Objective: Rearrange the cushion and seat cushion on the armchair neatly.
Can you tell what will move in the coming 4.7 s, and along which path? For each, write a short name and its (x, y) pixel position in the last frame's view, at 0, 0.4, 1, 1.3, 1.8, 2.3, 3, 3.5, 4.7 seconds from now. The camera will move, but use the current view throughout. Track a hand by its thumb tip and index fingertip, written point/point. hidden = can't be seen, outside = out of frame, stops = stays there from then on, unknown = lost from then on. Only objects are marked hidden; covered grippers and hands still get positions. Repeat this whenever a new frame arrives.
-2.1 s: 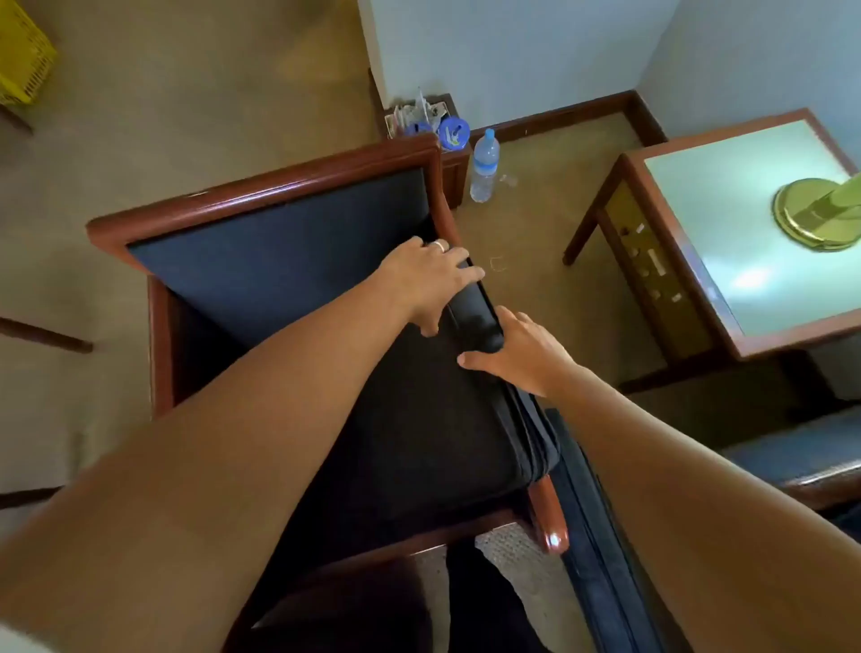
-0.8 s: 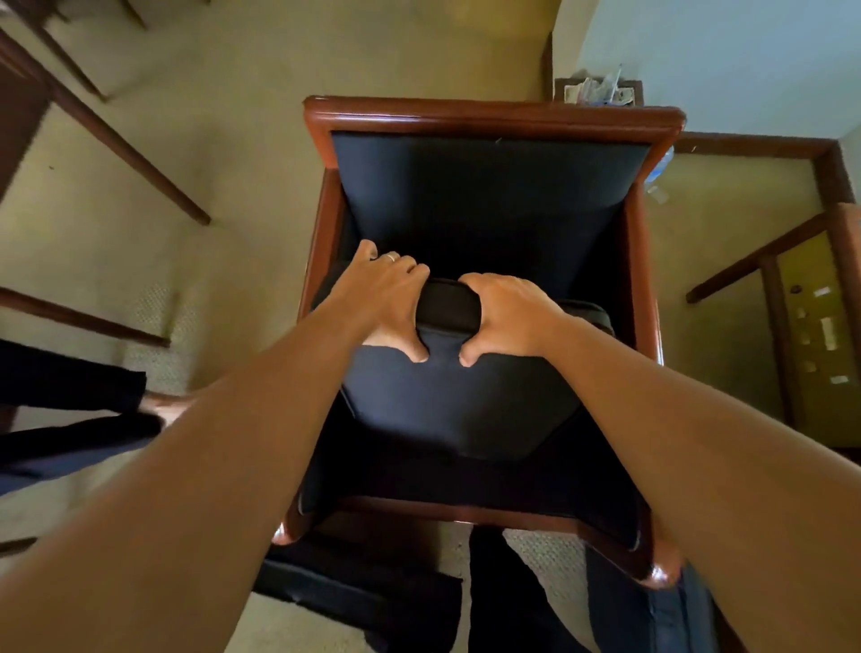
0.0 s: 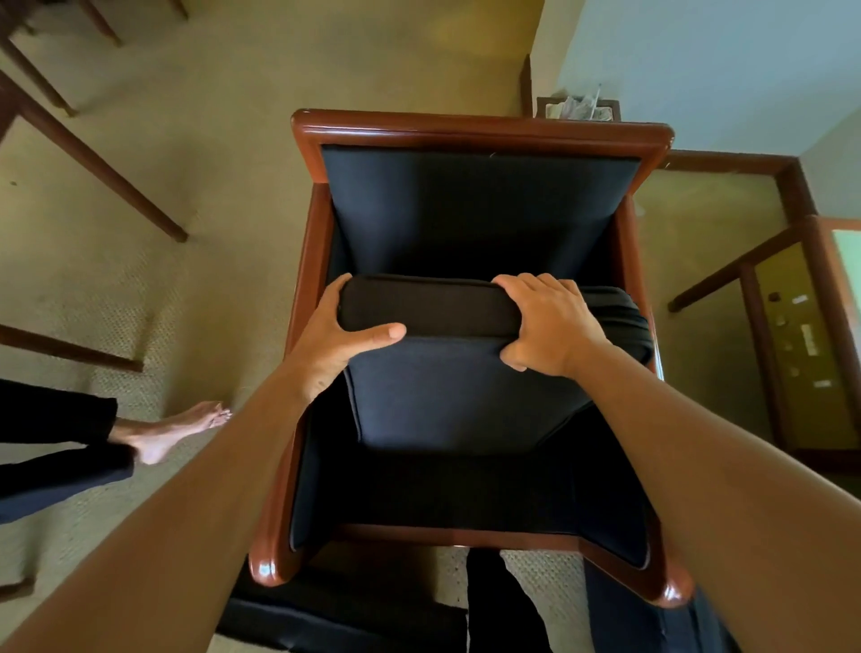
dark grey back cushion: (471, 366) (507, 359) (501, 353) (494, 321) (464, 319) (456, 357) (464, 357) (464, 348) (463, 281)
left hand: (403, 340)/(365, 281) (435, 409)/(416, 325) (439, 388)/(410, 341) (446, 353)/(423, 301) (477, 329)/(481, 267) (497, 370)/(498, 313) (423, 366)/(430, 288) (430, 348)/(427, 282) (429, 268)/(423, 205)
right hand: (508, 358)/(496, 280) (575, 353)/(576, 279) (599, 333)/(579, 266) (653, 326)/(635, 247) (621, 395)/(632, 320) (583, 405)/(589, 396) (537, 364)/(550, 291) (507, 347)/(504, 282) (503, 266)/(507, 212)

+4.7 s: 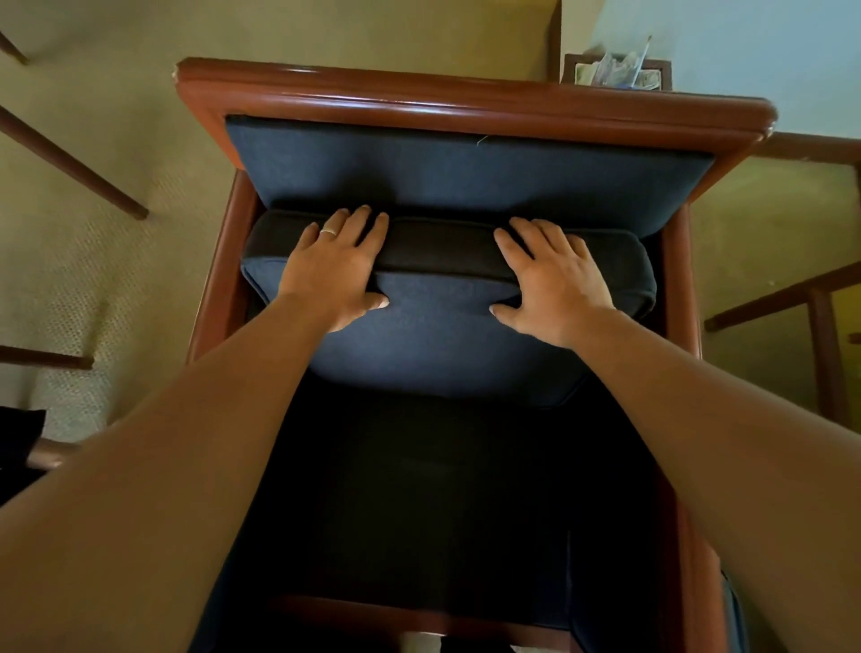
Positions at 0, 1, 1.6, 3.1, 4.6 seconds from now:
dark grey square seat cushion: outside outside outside outside (422, 621)
left hand: (387, 300)/(380, 210) outside/(157, 636) outside outside (376, 503)/(381, 450)
right hand: (492, 304)/(502, 225) outside/(291, 641) outside outside (473, 500)/(482, 452)

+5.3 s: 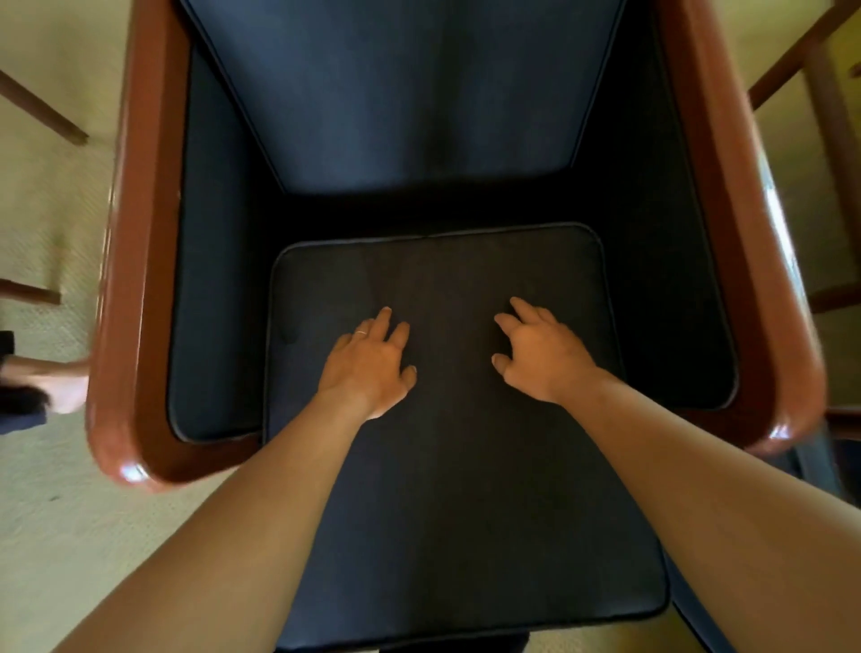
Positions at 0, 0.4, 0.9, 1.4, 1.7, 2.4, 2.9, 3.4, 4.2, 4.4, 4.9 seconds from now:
dark grey back cushion: (417, 74) (417, 74) (417, 74) (417, 74) (417, 74) (417, 74) (417, 74) (417, 74) (417, 74) (431, 85) (429, 94)
dark grey square seat cushion: (455, 424) (443, 397) (450, 388) (450, 380) (444, 347) (441, 322) (446, 335) stops
left hand: (415, 363)/(402, 315) (432, 550)/(421, 476) outside/(424, 527) (429, 628)/(423, 518) (425, 576)/(421, 466) (417, 542)/(419, 430) (442, 530)/(429, 459) (433, 330)/(422, 276) outside (322, 2)/outside (343, 22)/outside
right hand: (494, 355)/(498, 310) (518, 538)/(512, 468) (516, 651)/(501, 538) (532, 617)/(504, 533) (526, 562)/(497, 482) (528, 524)/(489, 441) (540, 512)/(521, 443) (527, 313)/(520, 262) outside outside (461, 15)/outside

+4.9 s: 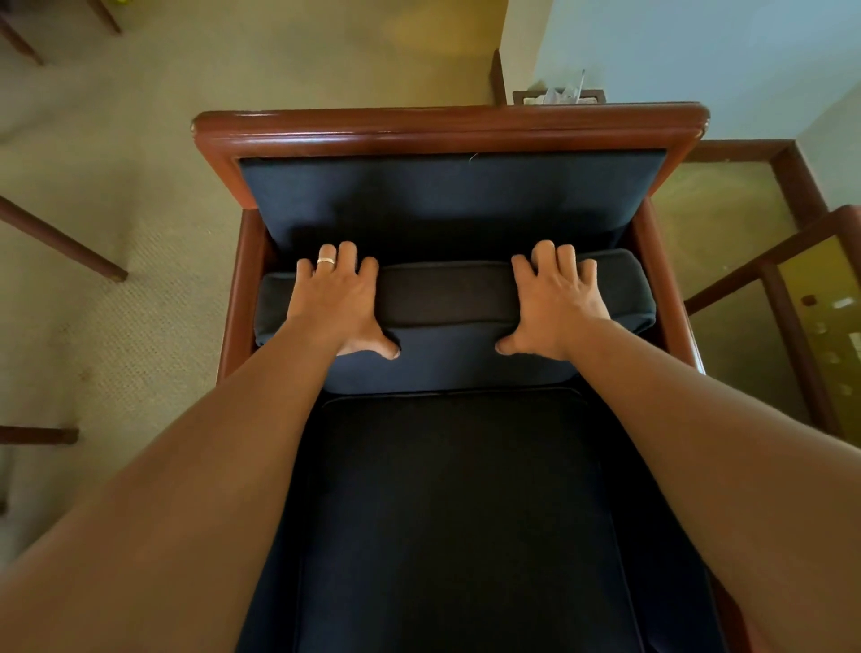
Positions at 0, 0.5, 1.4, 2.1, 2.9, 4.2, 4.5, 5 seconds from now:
dark grey back cushion: (453, 326) (455, 356) (463, 340) (448, 315) (442, 272) stops
dark grey square seat cushion: (460, 532) (460, 532) (460, 532) (460, 532) (460, 532) (458, 504) (454, 487) (446, 437)
left hand: (401, 355)/(367, 269) (399, 403)/(370, 329) (405, 352)/(381, 238) (402, 277)/(373, 186) (468, 465)/(451, 444) outside outside outside/(448, 588)
right hand: (495, 349)/(519, 256) (506, 397)/(521, 313) (526, 343)/(538, 238) (499, 252)/(519, 183) (535, 454)/(536, 400) outside outside outside/(510, 595)

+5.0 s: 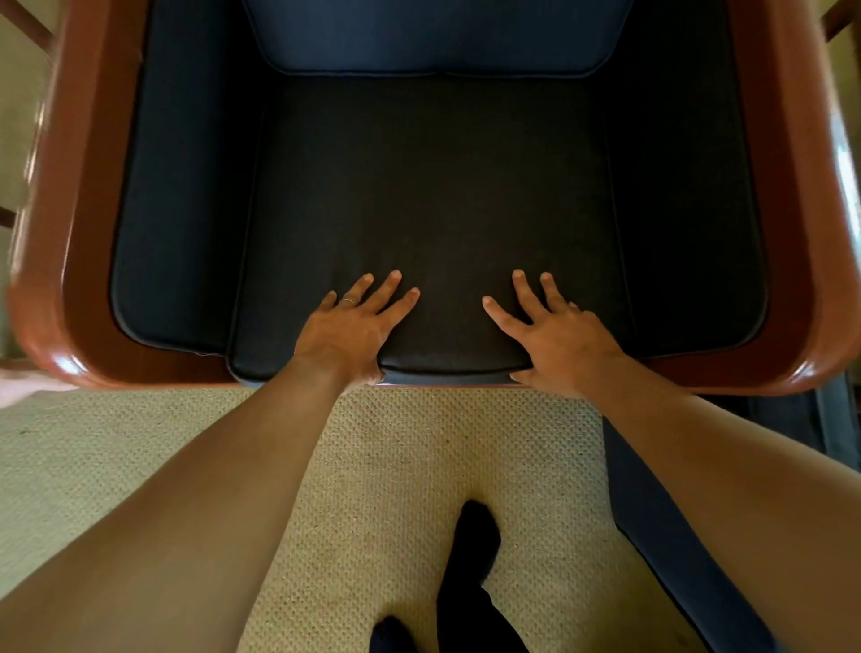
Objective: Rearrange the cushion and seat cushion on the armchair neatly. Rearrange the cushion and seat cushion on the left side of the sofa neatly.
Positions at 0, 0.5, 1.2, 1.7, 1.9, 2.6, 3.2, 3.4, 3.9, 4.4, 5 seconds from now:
dark grey back cushion: (437, 30) (437, 30) (437, 30) (437, 30) (460, 36) outside outside stops
dark grey square seat cushion: (433, 215) (432, 221) (456, 281) (456, 281) (456, 281) (456, 281) (456, 281) (456, 281) (456, 281) hidden hidden
left hand: (387, 373)/(414, 280) (385, 389)/(413, 285) (410, 83)/(399, 40) outside outside outside outside unknown
right hand: (507, 375)/(486, 292) (507, 392)/(489, 296) (579, 74)/(566, 23) outside outside outside outside unknown

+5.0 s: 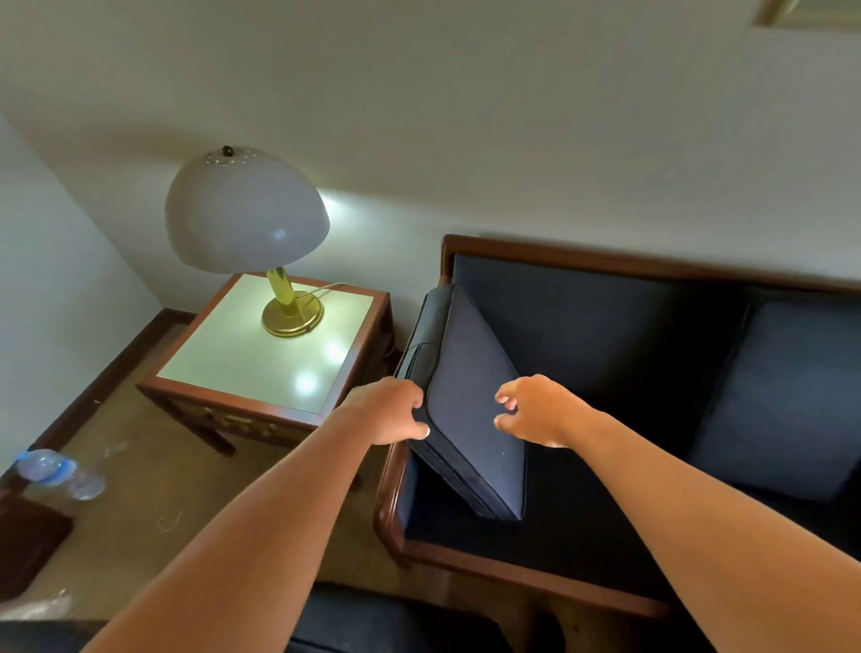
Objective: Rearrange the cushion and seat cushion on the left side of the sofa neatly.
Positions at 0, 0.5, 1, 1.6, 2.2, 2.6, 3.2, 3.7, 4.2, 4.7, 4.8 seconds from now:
dark grey zippered back cushion: (464, 397) (462, 389) (459, 396) (572, 412) (583, 407) (592, 406) (578, 402) (543, 398) (576, 426) (555, 433) (558, 433)
left hand: (427, 427)/(417, 403) (443, 381)/(408, 382) (457, 386)/(404, 367) (555, 392)/(553, 337) (545, 385)/(566, 329) (534, 395)/(537, 336) (589, 386)/(581, 327) (532, 374)/(533, 327) (493, 411)/(495, 386) (473, 414)/(460, 389) (484, 412)/(455, 375)
right hand: (500, 418)/(497, 398) (466, 353)/(446, 326) (473, 352)/(441, 317) (614, 383)/(617, 329) (658, 407)/(661, 355) (658, 379)/(653, 343) (628, 359)/(629, 291) (637, 419)/(637, 379) (618, 415)/(616, 391) (575, 420)/(570, 386) (577, 426)/(569, 379)

